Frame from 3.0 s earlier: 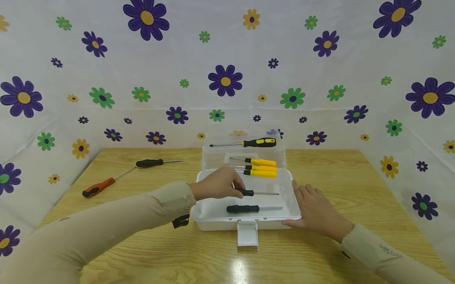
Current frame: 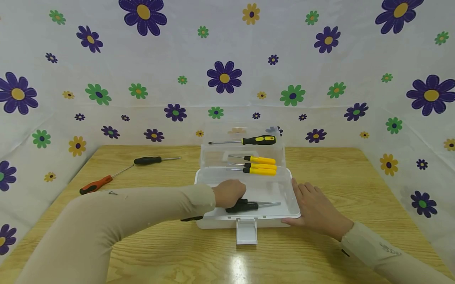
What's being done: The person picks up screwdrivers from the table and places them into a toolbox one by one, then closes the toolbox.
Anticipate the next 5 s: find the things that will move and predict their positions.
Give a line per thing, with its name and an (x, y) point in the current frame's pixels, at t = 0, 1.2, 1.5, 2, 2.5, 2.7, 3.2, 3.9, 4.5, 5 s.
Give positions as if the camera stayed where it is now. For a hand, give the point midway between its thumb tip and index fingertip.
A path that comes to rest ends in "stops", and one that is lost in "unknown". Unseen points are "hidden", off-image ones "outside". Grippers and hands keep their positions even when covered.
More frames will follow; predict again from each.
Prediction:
left hand: (230, 195) (231, 197) (231, 197) (225, 186) (202, 166) (191, 159) (172, 151) (155, 150) (149, 152) (147, 155)

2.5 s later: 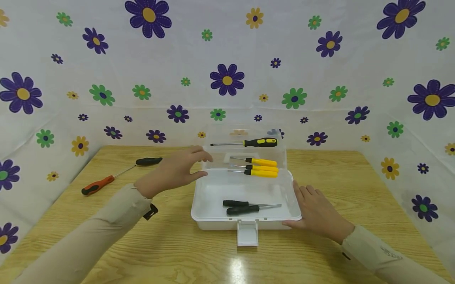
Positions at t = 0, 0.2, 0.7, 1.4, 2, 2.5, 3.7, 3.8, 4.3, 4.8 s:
left hand: (204, 167) (193, 160) (174, 152) (158, 150) (151, 153) (149, 155) (150, 160) stops

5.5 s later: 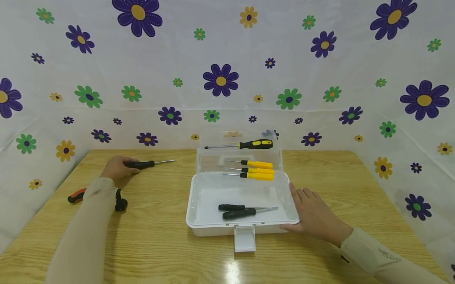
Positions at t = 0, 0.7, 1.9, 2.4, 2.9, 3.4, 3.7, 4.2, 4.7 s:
large black screwdriver: (149, 164) (148, 164) (145, 161) (148, 160) (151, 158) (153, 160) (155, 160) (160, 160) (169, 160)
left hand: (139, 165) (139, 165) (135, 165) (137, 163) (139, 162) (141, 163) (142, 164) (146, 165) (154, 164)

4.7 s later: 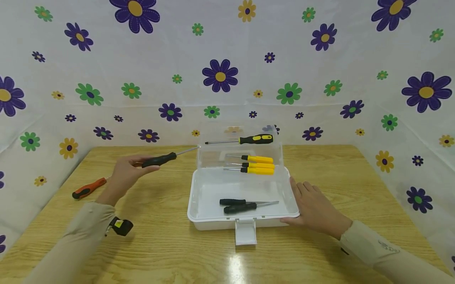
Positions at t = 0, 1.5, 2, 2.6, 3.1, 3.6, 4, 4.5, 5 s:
large black screwdriver: (169, 157) (204, 167) (215, 172) (228, 180) (235, 187) (243, 198) (245, 202) stops
left hand: (155, 161) (187, 170) (197, 173) (209, 181) (217, 187) (225, 194) (227, 199) (225, 198) (223, 200)

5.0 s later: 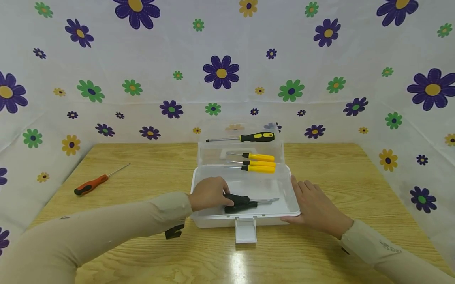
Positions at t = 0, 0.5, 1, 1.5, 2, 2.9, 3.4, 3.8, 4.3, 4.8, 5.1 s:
left hand: (223, 198) (221, 199) (220, 199) (221, 199) (224, 195) (227, 188) (222, 179) (214, 173) (197, 157) (175, 150) (164, 151)

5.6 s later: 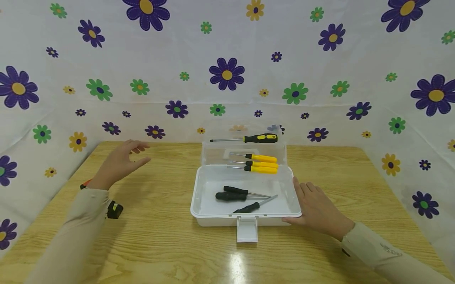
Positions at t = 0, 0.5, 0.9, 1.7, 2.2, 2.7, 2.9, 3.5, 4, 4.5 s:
orange and black screwdriver: (87, 184) (87, 184) (87, 184) (87, 184) (87, 184) (87, 184) (87, 184) (106, 176) stops
left hand: (149, 153) (130, 155) (122, 157) (112, 162) (106, 165) (105, 168) (105, 171) (106, 177) stops

